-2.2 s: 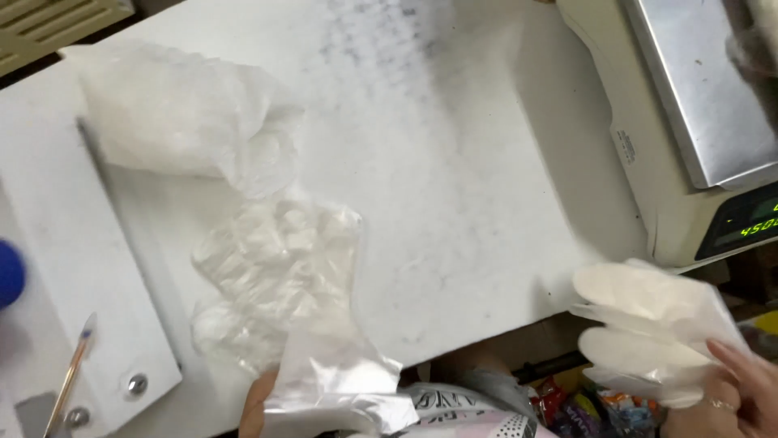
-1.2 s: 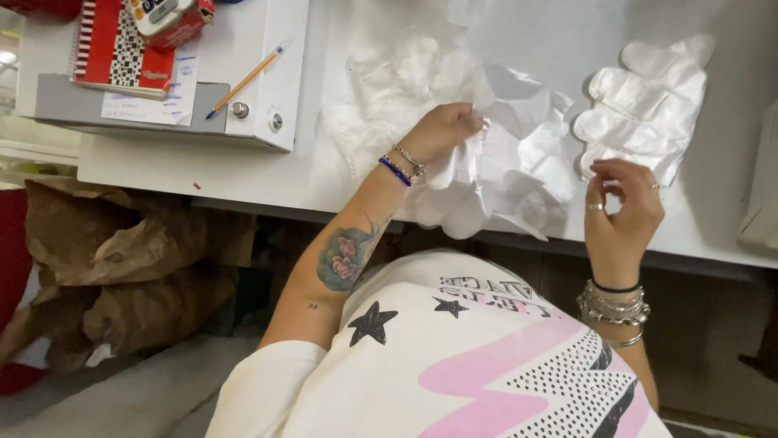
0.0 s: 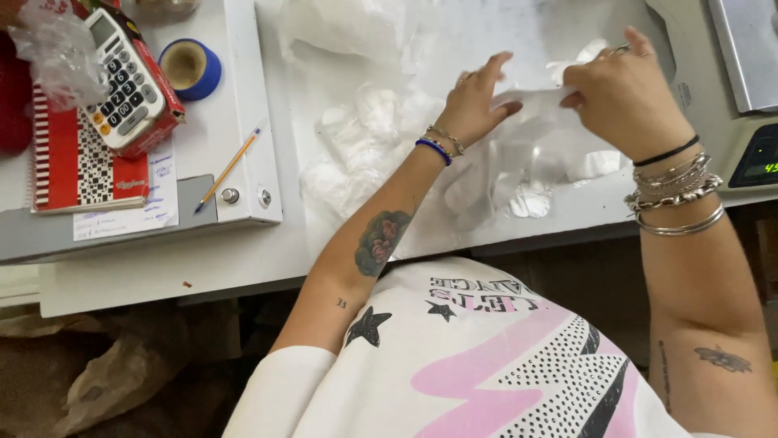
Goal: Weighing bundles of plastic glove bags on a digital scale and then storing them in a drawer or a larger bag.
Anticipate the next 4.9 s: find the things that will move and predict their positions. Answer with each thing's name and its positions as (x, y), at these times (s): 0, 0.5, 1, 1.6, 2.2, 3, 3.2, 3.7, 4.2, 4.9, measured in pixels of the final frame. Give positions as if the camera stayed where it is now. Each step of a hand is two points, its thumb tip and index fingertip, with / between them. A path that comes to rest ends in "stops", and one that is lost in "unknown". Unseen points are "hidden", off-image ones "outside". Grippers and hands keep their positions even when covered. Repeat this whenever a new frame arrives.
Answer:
clear disposable plastic glove: (523, 140) (554, 89) (425, 150) (413, 174) (412, 168) (398, 171) stops
clear disposable plastic glove: (529, 183) (529, 183) (529, 183) (529, 183) (529, 183) (529, 183) (529, 183) (513, 134) (470, 76) (342, 97)
left hand: (523, 106)/(510, 57) (508, 178)/(543, 216) (353, 177)/(317, 167) (363, 198)/(366, 182) (399, 174)/(388, 136) (420, 206)/(408, 160) (420, 207)/(408, 160) (388, 227)/(387, 201) (399, 238)/(411, 230) (426, 162)/(452, 191)
right hand: (571, 92)/(581, 104) (581, 19)/(573, 24) (456, 169)/(481, 149) (432, 213)/(431, 185) (423, 220)/(426, 186) (550, 180)/(540, 156) (567, 119)/(549, 111) (511, 111)/(508, 100) (557, 84)/(543, 71) (508, 38)/outside

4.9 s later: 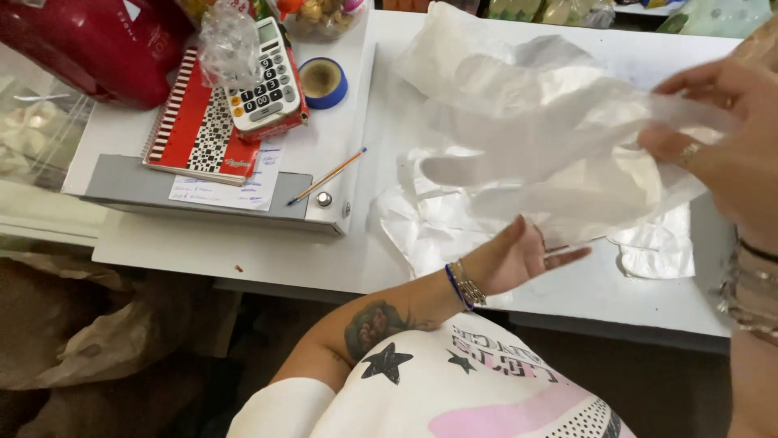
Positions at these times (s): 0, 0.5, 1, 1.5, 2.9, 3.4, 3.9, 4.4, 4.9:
clear disposable plastic glove: (571, 152) (467, 215) (462, 215) (457, 216) (460, 207) stops
left hand: (519, 218)/(536, 251) (432, 230)/(422, 199) (435, 240)/(450, 214) (421, 260)/(406, 209) (485, 228)/(495, 211) (484, 227)/(496, 210) (484, 228)/(497, 212) (479, 292)/(481, 273) (478, 298)/(504, 270)
right hand: (637, 137)/(659, 88) (498, 268)/(524, 242) (498, 262)/(502, 210) (497, 252)/(509, 190) (511, 239)/(507, 232) (507, 243)/(498, 232) (516, 241)/(507, 226) (464, 227)/(445, 203) (418, 211)/(399, 183)

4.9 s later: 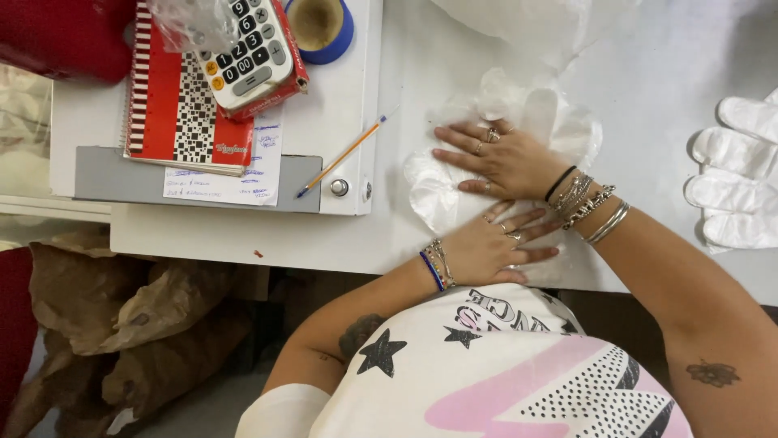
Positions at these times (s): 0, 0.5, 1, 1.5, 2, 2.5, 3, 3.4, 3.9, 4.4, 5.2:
creased whitish plastic glove: (737, 173) (737, 173) (737, 173) (737, 173) (737, 173) (737, 173) (754, 182) outside (750, 198) (709, 219) (511, 179)
left hand: (529, 287)/(561, 252) (528, 283)/(557, 248) (426, 215)/(439, 173) (425, 180)/(442, 157) (412, 207)/(457, 160) outside (643, 356)/(648, 357) (589, 239)/(607, 237) (691, 191)/(645, 141) (586, 247)/(589, 205) (441, 190)/(429, 152)
right hand: (457, 188)/(432, 153) (466, 99)/(456, 59) (604, 208)/(597, 193) (536, 293)/(562, 231) (608, 274)/(619, 245) (720, 247)/(754, 220) outside outside unknown

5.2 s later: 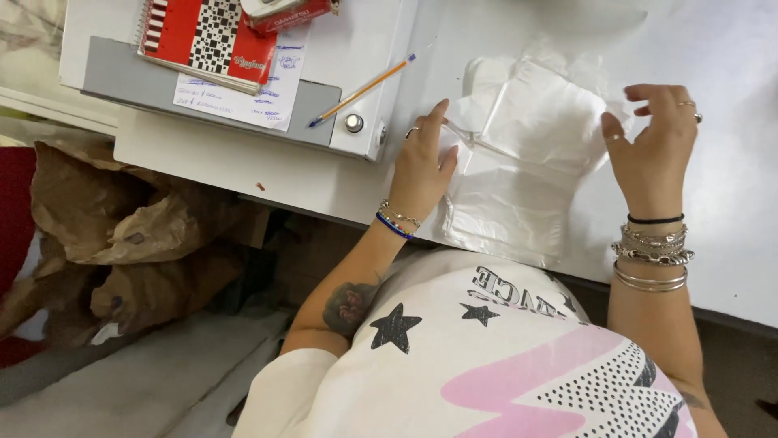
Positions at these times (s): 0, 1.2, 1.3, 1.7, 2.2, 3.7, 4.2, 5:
left hand: (451, 149)/(447, 104) (466, 162)/(483, 162) (462, 182)/(473, 185) (467, 198)/(478, 198) (510, 242)/(536, 204) (504, 200)/(525, 162) (502, 203)/(524, 162) (726, 257)/outside
right hand: (603, 121)/(623, 93) (521, 198)/(520, 196) (512, 216)/(511, 214) (543, 197)/(548, 194) (559, 108)/(583, 119) (536, 245)/(565, 205) (616, 217)/(662, 185) (682, 335)/(732, 289)

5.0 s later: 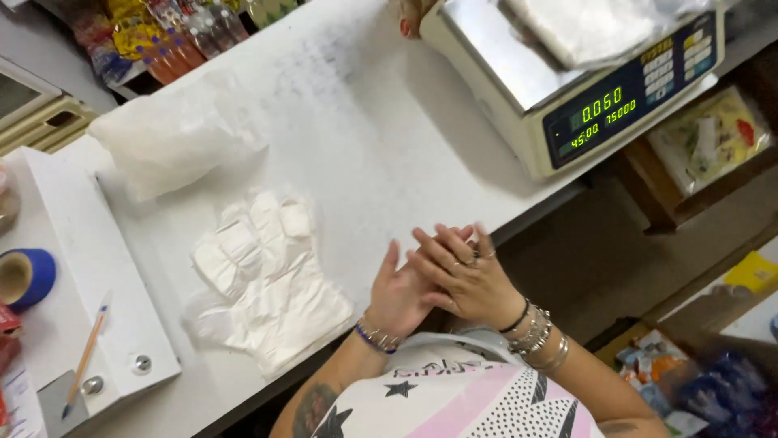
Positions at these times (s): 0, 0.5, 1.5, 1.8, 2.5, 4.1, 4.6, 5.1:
wrapped pack of plastic gloves: (583, 27) (583, 27) (387, 172) (384, 172) (477, 74) (738, 152) (710, 149) (449, 180)
left hand: (385, 237)/(447, 222) (492, 238)/(454, 206) (388, 218)/(352, 208) (359, 206)/(335, 204) (403, 135)/(405, 114) (584, 293)/(563, 290) (536, 247)/(523, 187) (448, 182)/(399, 164)
right hand: (421, 299)/(407, 250) (580, 77)/(609, 27) (504, 185)/(481, 180) (512, 178)/(509, 177) (519, 130)/(523, 31) outside (741, 171)/(758, 189) (597, 72)/(603, 48)

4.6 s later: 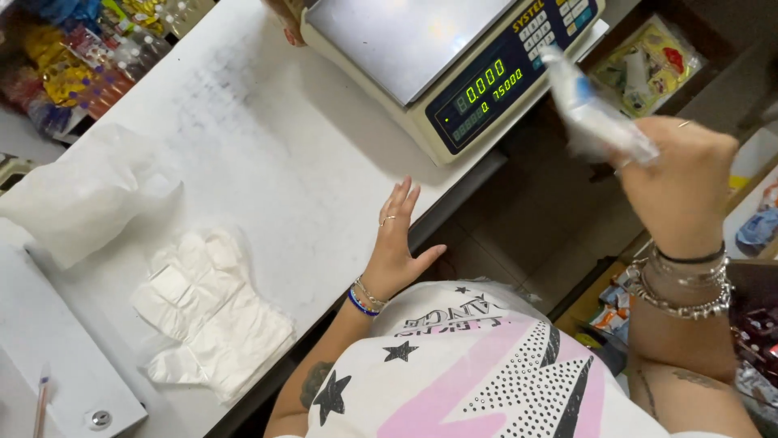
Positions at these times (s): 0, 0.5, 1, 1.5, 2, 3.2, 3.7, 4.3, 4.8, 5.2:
wrapped pack of plastic gloves: (596, 112) (363, 186) (348, 181) stops
empty clear plastic wrapper: hidden outside outside (286, 215) (302, 261) hidden hidden hidden hidden hidden
puffy translucent white bag: (83, 197) (83, 197) (83, 197) (83, 197) (83, 197) (262, 128) (244, 155) (244, 155) (244, 155) (229, 160)
crumpled clear plastic scrap: outside outside outside outside hidden hidden hidden outside (285, 255) hidden
left hand: (440, 244)/(416, 189) (346, 197)/(302, 186) (308, 253)/(307, 238) (301, 238)/(260, 224) (322, 255)/(318, 238) (293, 181)/(310, 147) outside outside (233, 293)/(231, 289) (247, 193)/(248, 188)
right hand: (608, 138)/(626, 153) (463, 61)/(461, 38) outside (326, 238)/(329, 244) (334, 244)/(335, 243) (239, 182)/(199, 184) (301, 178)/(283, 176) (276, 286)/(258, 285) (311, 244)/(300, 239) (285, 186)/(273, 190)

